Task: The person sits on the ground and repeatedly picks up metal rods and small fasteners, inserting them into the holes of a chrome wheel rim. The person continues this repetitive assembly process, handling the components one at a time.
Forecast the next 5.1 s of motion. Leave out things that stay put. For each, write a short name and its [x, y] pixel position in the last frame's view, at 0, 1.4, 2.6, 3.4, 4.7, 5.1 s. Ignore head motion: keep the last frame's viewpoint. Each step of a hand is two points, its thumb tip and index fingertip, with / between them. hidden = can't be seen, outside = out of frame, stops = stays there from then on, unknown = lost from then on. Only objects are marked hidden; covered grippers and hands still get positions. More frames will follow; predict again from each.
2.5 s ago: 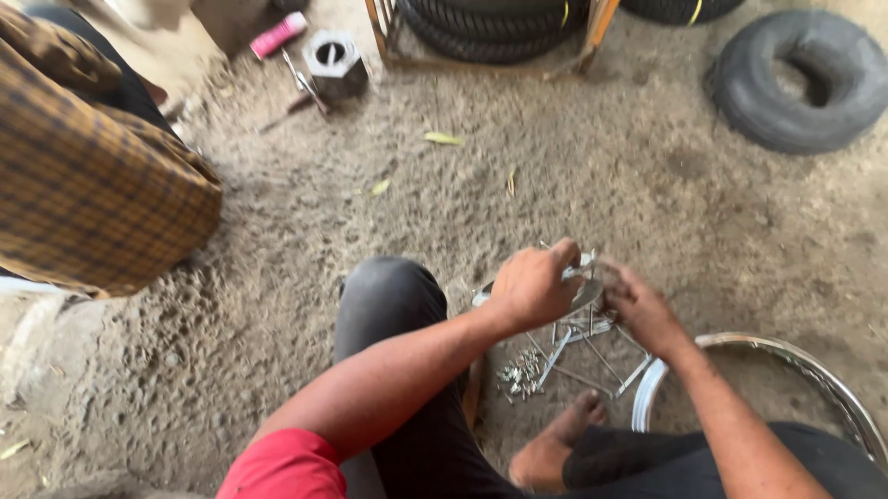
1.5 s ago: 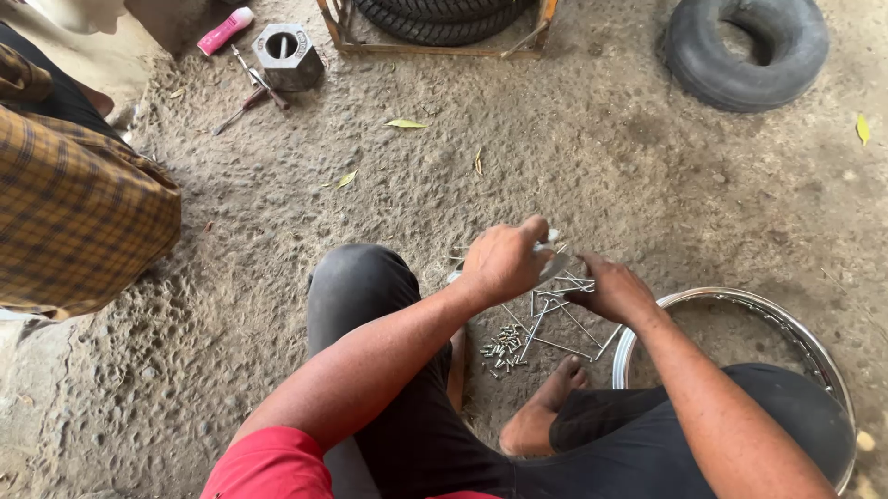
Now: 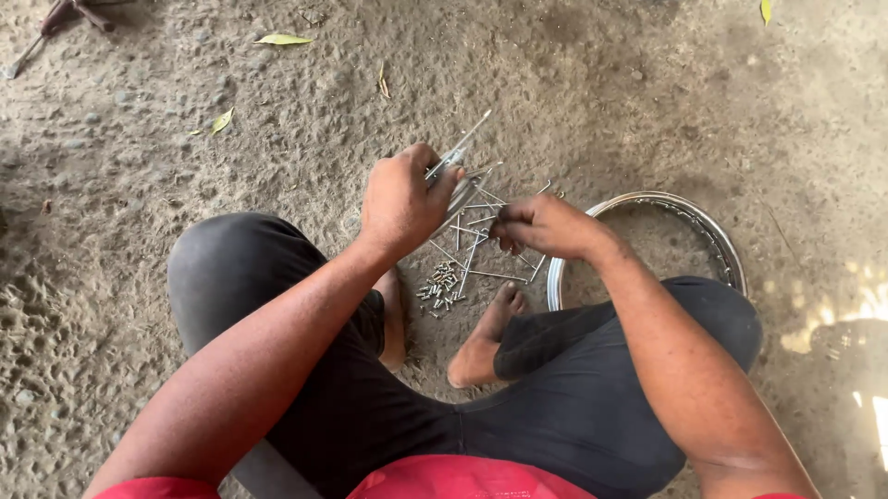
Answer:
silver wheel hub: [437, 198] [432, 227] [440, 231] [425, 241] [421, 221] [416, 216]
metal spoke: hidden [476, 177] [507, 199] [538, 200] hidden hidden
metal spoke: hidden hidden hidden hidden [490, 224] [471, 215]
left hand: [458, 171]/[434, 172] [476, 229]/[459, 217] [472, 234]/[472, 219] [450, 241]/[457, 223] [452, 200]/[422, 148] [452, 189]/[423, 146]
right hand: [496, 228]/[492, 236] [490, 180]/[499, 192] [517, 148]/[515, 138] [534, 196]/[537, 176] [500, 242]/[498, 244] [492, 232]/[501, 244]

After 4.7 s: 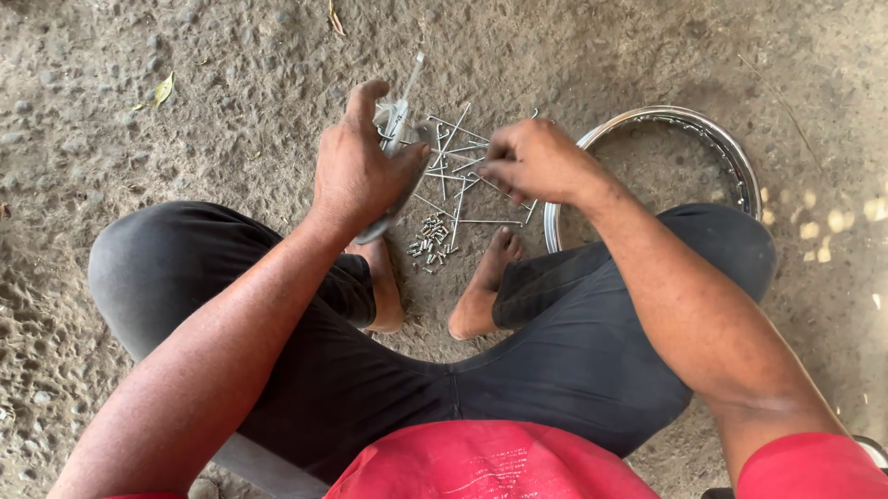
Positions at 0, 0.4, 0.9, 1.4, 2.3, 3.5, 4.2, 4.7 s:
silver wheel hub: [386, 173] [378, 169] [397, 133] [408, 126] [431, 204] [405, 179] [408, 167] [393, 165]
metal spoke: [465, 166] [440, 159] [449, 139] [466, 111] [465, 122] hidden hidden hidden
left hand: [417, 144]/[373, 86] [414, 131]/[373, 83] [429, 115]/[392, 67] [437, 91]/[406, 121] [473, 226]/[451, 210] [427, 172]/[418, 161] [418, 155]/[408, 130] [415, 150]/[400, 130]
right hand: [478, 186]/[477, 188] [467, 176]/[478, 188] [455, 153]/[463, 180] [486, 134]/[506, 161] [469, 104]/[474, 50] [443, 161]/[439, 138] [478, 179]/[475, 147] [493, 161]/[513, 159]

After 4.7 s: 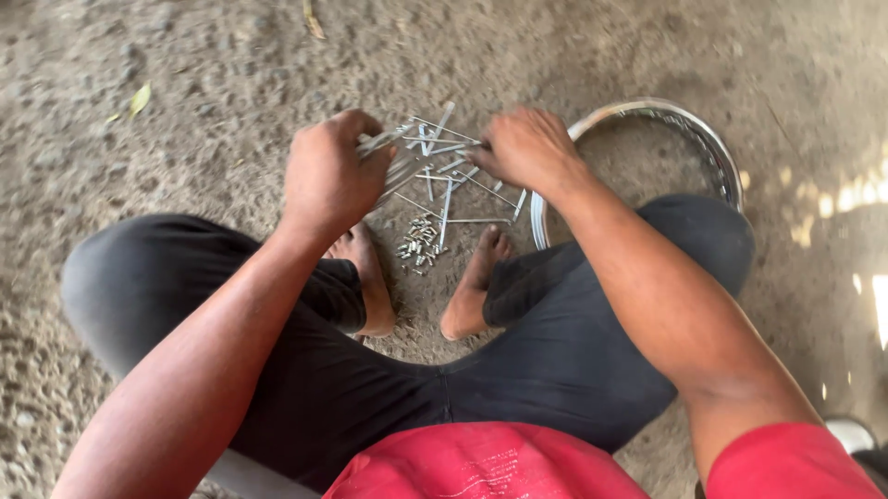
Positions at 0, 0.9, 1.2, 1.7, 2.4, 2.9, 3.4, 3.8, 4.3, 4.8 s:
silver wheel hub: [372, 166] [370, 187] [393, 202] [407, 203] [388, 187] [391, 184] [373, 174] [373, 162] [398, 186] [342, 149]
metal spoke: hidden hidden hidden hidden hidden hidden hidden [460, 149] [491, 71] [491, 71]
left hand: [393, 150]/[378, 130] [428, 181]/[385, 163] [447, 212]/[421, 182] [443, 207]/[412, 190] [434, 191]/[402, 174] [428, 173]/[391, 166] [408, 153]/[368, 154] [401, 141]/[363, 146] [425, 170]/[389, 163] [388, 136]/[349, 134]
right hand: [474, 159]/[494, 155] [448, 166]/[448, 166] [428, 154]/[425, 168] [468, 166]/[472, 142] [467, 86]/[465, 48] [428, 144]/[428, 154] [459, 188]/[444, 171] [469, 210]/[479, 192] [448, 168]/[451, 167] [458, 187]/[457, 195]

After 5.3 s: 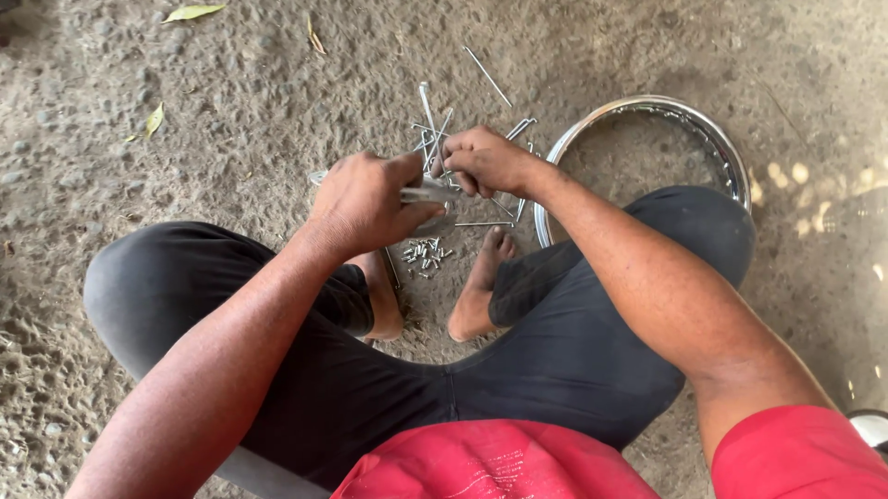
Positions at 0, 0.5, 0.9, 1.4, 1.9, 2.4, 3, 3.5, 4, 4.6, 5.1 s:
silver wheel hub: [391, 198] [404, 195] [380, 183] [405, 199] [411, 197] [359, 164] [389, 175] [358, 156] [386, 167] [391, 164] [399, 175]
left hand: [434, 206]/[412, 187] [430, 193]/[401, 182] [409, 165]/[377, 163] [435, 198]/[406, 187] [440, 192]/[406, 177] [412, 155]/[380, 140] [425, 154]/[395, 147] [368, 124]/[340, 125] [397, 143]/[366, 145] [401, 150]/[370, 150] [414, 171]/[378, 162]
right hand: [444, 158]/[443, 173] [462, 177]/[448, 160] [475, 155]/[481, 151] [448, 116]/[443, 87] [447, 163]/[470, 192] [506, 76]/[503, 71] [436, 124]/[427, 133] [470, 164]/[462, 156] [440, 159]/[438, 154] [435, 163]/[435, 139] [440, 147]/[436, 158]

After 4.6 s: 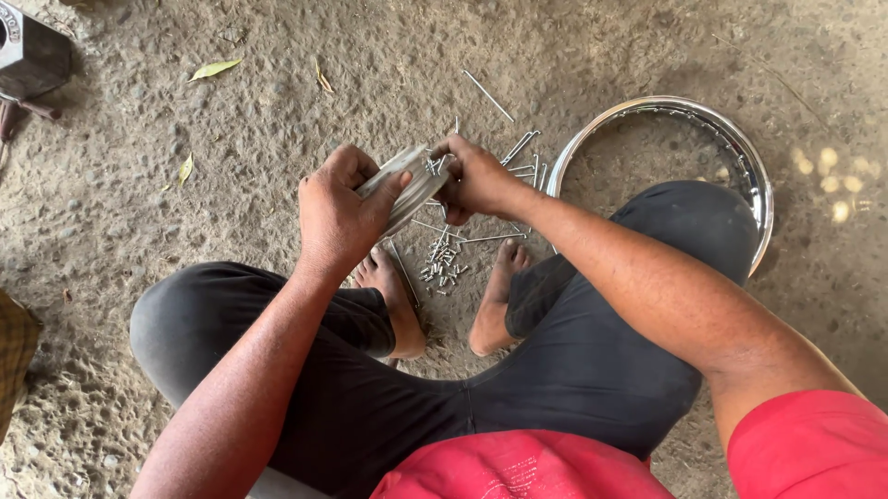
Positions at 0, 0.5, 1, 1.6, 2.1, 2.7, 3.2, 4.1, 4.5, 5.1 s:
silver wheel hub: [395, 191] [403, 201] [398, 215] [397, 228] [391, 220] [402, 221] [400, 210] [391, 211] [397, 215] [375, 200]
metal spoke: hidden hidden hidden hidden [484, 125] [491, 143] stops
metal spoke: hidden hidden hidden hidden hidden hidden [435, 179] [445, 138] hidden hidden
left hand: [403, 177]/[375, 180] [416, 196]/[383, 191] [428, 218]/[394, 207] [432, 227]/[397, 210] [425, 217]/[391, 209] [423, 204]/[394, 199] [416, 204]/[392, 197] [430, 205]/[391, 190] [448, 216]/[408, 195] [403, 178]/[365, 168]
right hand: [439, 184]/[437, 162] [443, 170]/[440, 180] [469, 117]/[480, 120] [463, 171]/[446, 155] [471, 206]/[445, 130] [415, 245]/[413, 196] [470, 202]/[442, 180] [448, 114]/[452, 92] [407, 168]/[413, 162] [429, 257]/[446, 267]

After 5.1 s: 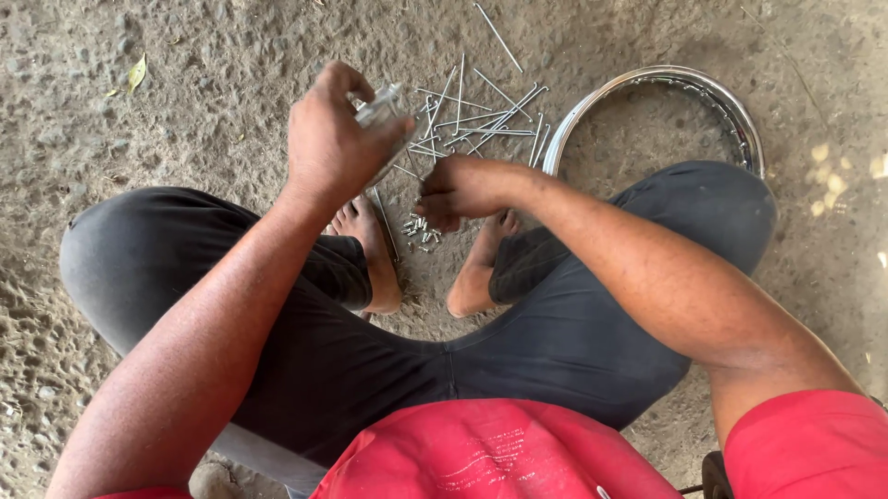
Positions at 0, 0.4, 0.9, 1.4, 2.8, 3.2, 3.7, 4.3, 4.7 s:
silver wheel hub: [369, 136] [356, 136] [359, 125] [395, 158] [365, 140] [371, 152] [402, 164] [353, 132] [361, 138]
left hand: [404, 115]/[361, 96] [385, 103]/[352, 92] [375, 102]/[351, 95] [408, 132]/[383, 124] [389, 123]/[361, 112] [404, 135]/[382, 128] [422, 158]/[403, 144] [378, 106]/[349, 98] [393, 124]/[357, 105]
right hand: [421, 208]/[437, 221] [482, 173]/[497, 169] [496, 143]/[497, 126] [454, 151]/[452, 150] [493, 90]/[503, 82] [457, 115]/[457, 97] [429, 159]/[417, 115] [456, 149]/[486, 158] [419, 164]/[457, 163]

